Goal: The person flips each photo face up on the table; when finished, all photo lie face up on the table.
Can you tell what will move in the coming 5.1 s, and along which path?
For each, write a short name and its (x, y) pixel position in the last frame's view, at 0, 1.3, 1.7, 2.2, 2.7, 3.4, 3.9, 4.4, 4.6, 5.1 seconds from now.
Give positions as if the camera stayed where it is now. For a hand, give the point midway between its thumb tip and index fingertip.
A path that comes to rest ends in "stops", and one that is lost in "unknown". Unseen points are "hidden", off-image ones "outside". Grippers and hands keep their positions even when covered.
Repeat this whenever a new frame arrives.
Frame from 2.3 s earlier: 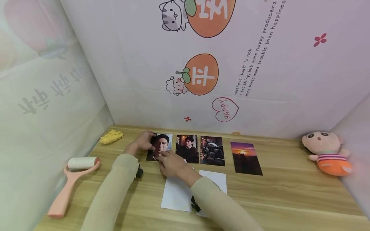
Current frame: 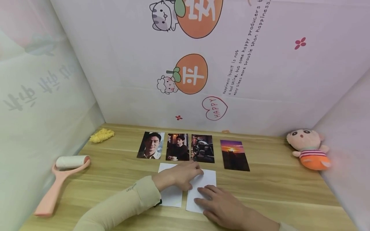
left hand: (201, 181) (201, 177) (211, 172) (214, 168) (211, 165) (205, 162) (200, 160) (198, 170) (199, 178) (202, 185)
right hand: (200, 207) (207, 208) (209, 209) (211, 211) (211, 207) (210, 192) (205, 196) (204, 206) (205, 208) (202, 208)

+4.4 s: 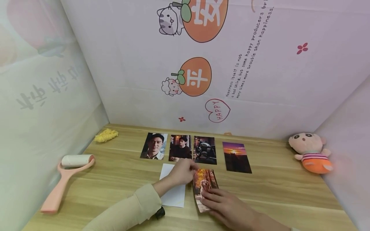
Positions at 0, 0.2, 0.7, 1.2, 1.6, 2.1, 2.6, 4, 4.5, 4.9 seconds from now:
left hand: (201, 171) (202, 179) (204, 186) (204, 186) (204, 186) (196, 177) (178, 173) (177, 172) (183, 164) (183, 165)
right hand: (207, 206) (207, 209) (205, 209) (205, 211) (204, 211) (200, 202) (185, 202) stops

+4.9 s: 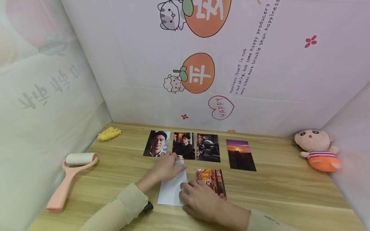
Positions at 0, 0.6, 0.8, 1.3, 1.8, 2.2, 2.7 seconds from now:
left hand: (186, 163) (181, 160) (181, 159) (178, 158) (177, 160) (176, 160) (177, 169)
right hand: (186, 202) (185, 191) (188, 187) (185, 191) (182, 189) (181, 195) (179, 206)

